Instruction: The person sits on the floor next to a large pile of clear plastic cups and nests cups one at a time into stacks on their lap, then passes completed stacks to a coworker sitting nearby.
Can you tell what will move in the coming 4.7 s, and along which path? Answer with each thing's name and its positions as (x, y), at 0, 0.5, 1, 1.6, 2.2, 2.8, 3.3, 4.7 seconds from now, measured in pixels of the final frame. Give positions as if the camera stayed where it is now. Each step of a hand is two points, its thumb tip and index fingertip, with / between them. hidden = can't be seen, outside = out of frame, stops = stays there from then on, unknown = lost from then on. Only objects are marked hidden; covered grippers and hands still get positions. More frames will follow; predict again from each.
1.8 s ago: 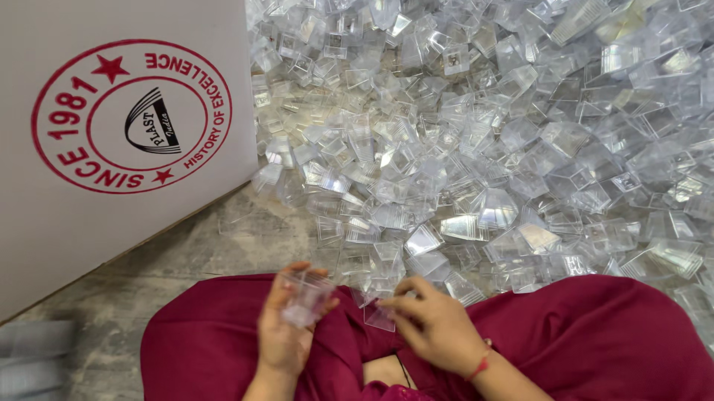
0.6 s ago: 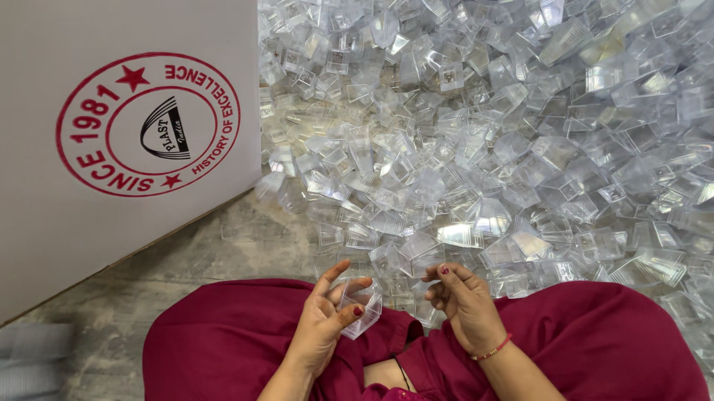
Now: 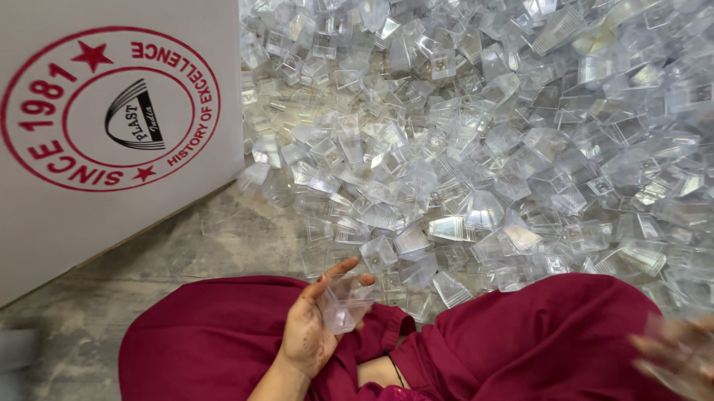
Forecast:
stack of clear plastic cups: (345, 304) (339, 290) (342, 272) (315, 297) (349, 310) (368, 316) (372, 311) (365, 317)
clear plastic cup: hidden hidden hidden (467, 206) (411, 265) (379, 314) hidden hidden
left hand: (323, 279)/(354, 261) (311, 260)/(350, 256) (319, 254)/(333, 240) (285, 280)/(317, 261) (353, 313)/(349, 268) (382, 342)/(369, 282) (376, 336)/(369, 286) (381, 324)/(370, 288)

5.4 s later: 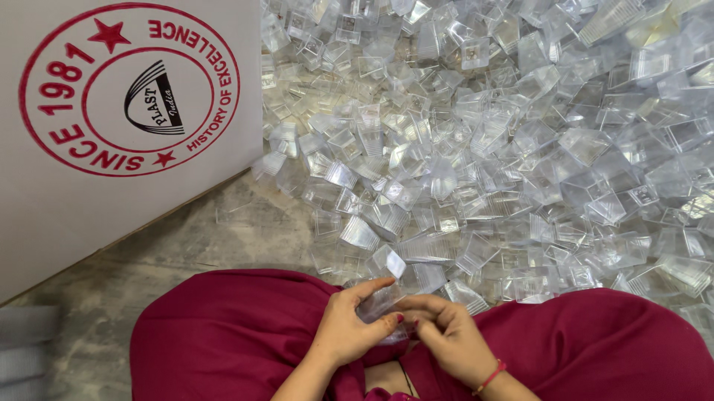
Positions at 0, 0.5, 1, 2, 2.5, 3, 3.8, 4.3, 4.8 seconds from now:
stack of clear plastic cups: (383, 313) (383, 329) (345, 295) (379, 313) (379, 311) (379, 309) (55, 393) outside (317, 392)
clear plastic cup: (388, 263) (388, 263) (383, 272) (391, 309) hidden hidden hidden hidden hidden
left hand: (396, 321)/(390, 281) (396, 330)/(398, 299) (344, 279)/(348, 262) (393, 325)/(389, 282) (393, 325)/(386, 273) (401, 332)/(387, 273) outside/(51, 347) (131, 365)/(204, 350) (310, 355)/(329, 338)
right hand: (419, 322)/(399, 305) (412, 325)/(388, 321) (370, 284)/(378, 242) (411, 329)/(397, 309) (411, 324)/(406, 315) (443, 306)/(409, 298) (466, 275)/(436, 273) (423, 282)/(405, 281) (355, 366)/(341, 367)

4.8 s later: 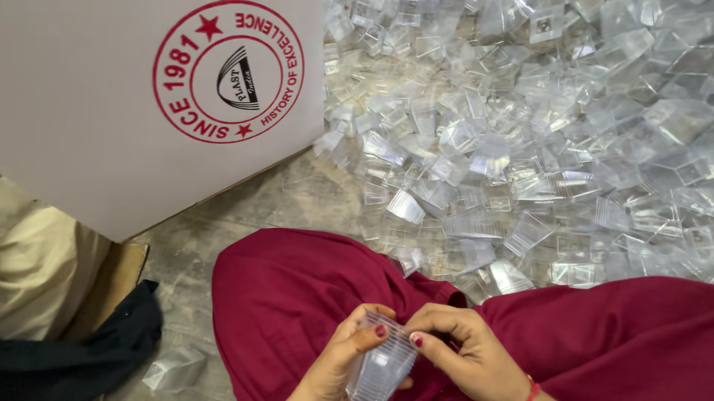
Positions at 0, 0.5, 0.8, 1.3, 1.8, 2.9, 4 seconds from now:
stack of clear plastic cups: (380, 359) (385, 356) (369, 344) (384, 310) (436, 329) (422, 333) (439, 326)
clear plastic cup: hidden (401, 334) (445, 296) (396, 341) hidden hidden hidden
left hand: (376, 324)/(394, 314) (388, 339)/(392, 321) (369, 317)/(374, 303) (354, 281)/(365, 261) (420, 319)/(417, 283) (398, 286)/(431, 293) (446, 335)/(423, 282)
right hand: (418, 341)/(404, 340) (426, 334)/(413, 342) (476, 288)/(465, 296) (391, 361)/(434, 266) (430, 335)/(457, 272) outside (533, 300)/(519, 283)

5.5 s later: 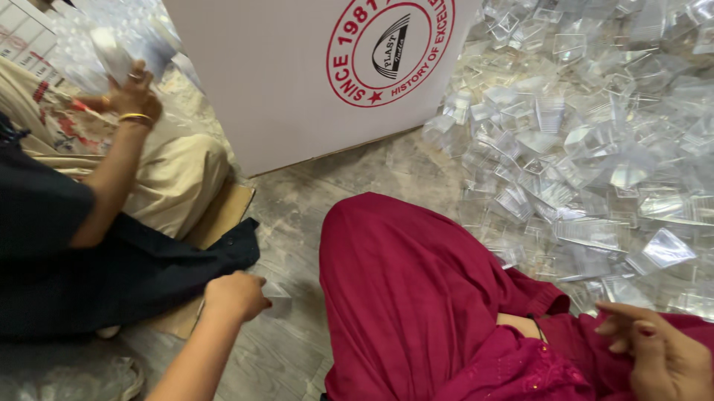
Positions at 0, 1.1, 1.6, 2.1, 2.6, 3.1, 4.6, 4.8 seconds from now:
stack of clear plastic cups: (272, 299) hidden (297, 234) stops
short stack of clear cups: (591, 232) (570, 256) (522, 252) (513, 273) (518, 287) (546, 297) (585, 283) (583, 282)
few nested clear cups: hidden hidden hidden hidden hidden (493, 290) (449, 262) (430, 259)
left hand: (272, 303)/(265, 283) (333, 226)/(333, 212) (474, 268)/(479, 249) (496, 286)/(498, 245) (518, 305)/(514, 264) (510, 306)/(511, 273) (439, 231)/(486, 236) (416, 225)/(456, 229)
right hand: (645, 319)/(611, 304) (584, 265)/(623, 242) (541, 255)/(550, 245) (553, 302)/(533, 284) (537, 312)/(524, 293) (556, 310)/(550, 302) (610, 298)/(604, 290) (610, 298)/(603, 289)

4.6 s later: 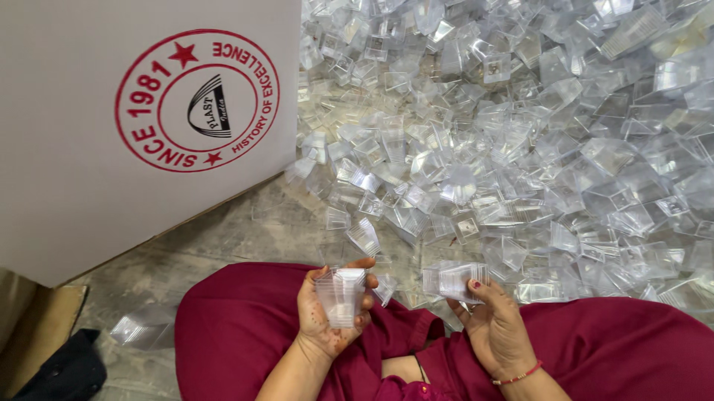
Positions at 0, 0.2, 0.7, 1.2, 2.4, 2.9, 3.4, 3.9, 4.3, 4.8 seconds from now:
short stack of clear cups: (455, 281) (454, 280) (460, 280) (445, 283) (409, 302) (406, 306) (403, 303) (390, 298) (386, 298) (377, 291)
few nested clear cups: (340, 295) (321, 298) (156, 318) hidden hidden hidden hidden hidden hidden hidden
clear plastic cup: hidden hidden hidden hidden hidden hidden (435, 287) (451, 286) (443, 291) hidden
left hand: (324, 266)/(369, 259) (301, 267)/(340, 260) (139, 324)/(132, 301) (138, 355)/(118, 351) (403, 310)/(401, 283) (409, 306)/(407, 282) (409, 307)/(405, 276) (403, 306)/(399, 261) (379, 270)/(389, 267) (364, 264)/(372, 256)
right hand: (477, 286)/(472, 280) (478, 285)/(472, 279) (483, 282)/(477, 277) (466, 288)/(461, 281) (437, 309)/(427, 298) (432, 313)/(429, 305) (438, 307)/(419, 296) (483, 290)/(471, 276) (445, 272)/(443, 264) (407, 233)/(423, 225)

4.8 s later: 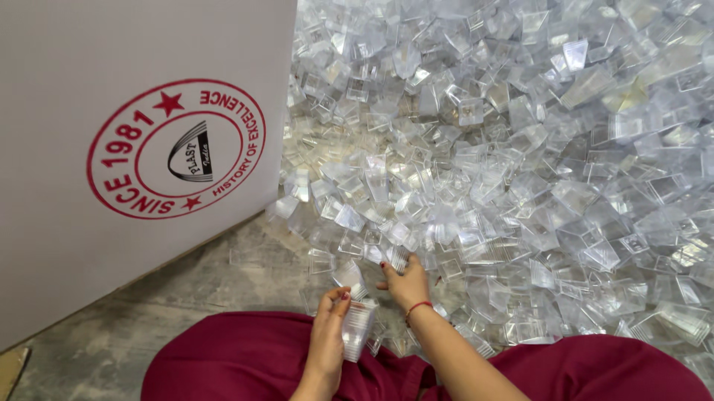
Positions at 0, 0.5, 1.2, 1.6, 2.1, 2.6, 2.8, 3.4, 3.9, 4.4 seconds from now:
short stack of clear cups: (356, 327) (385, 351) (351, 330) (358, 334) (359, 333) (358, 330) (373, 335) (356, 330) (382, 356) (340, 334)
clear ribbed plastic cup: (396, 260) (437, 322) (419, 306) (427, 310) (435, 304) (425, 302) (400, 323) hidden hidden hidden
clear plastic cup: hidden hidden hidden hidden hidden hidden hidden (481, 286) (393, 354) hidden
left hand: (342, 300)/(351, 291) (399, 338)/(404, 314) (352, 315)/(354, 297) (370, 320)/(364, 303) (373, 322)/(366, 302) (377, 326)/(370, 304) (388, 339)/(378, 299) (356, 327)/(351, 287) (389, 354)/(383, 313) (327, 309)/(342, 290)
right hand: (385, 264)/(400, 256) (448, 330)/(444, 318) (440, 323)/(430, 313) (448, 318)/(439, 311) (450, 316)/(444, 308) (444, 321)/(431, 307) (423, 337)/(410, 329) (495, 305)/(494, 301) (400, 361)/(385, 360) (411, 298)/(430, 282)

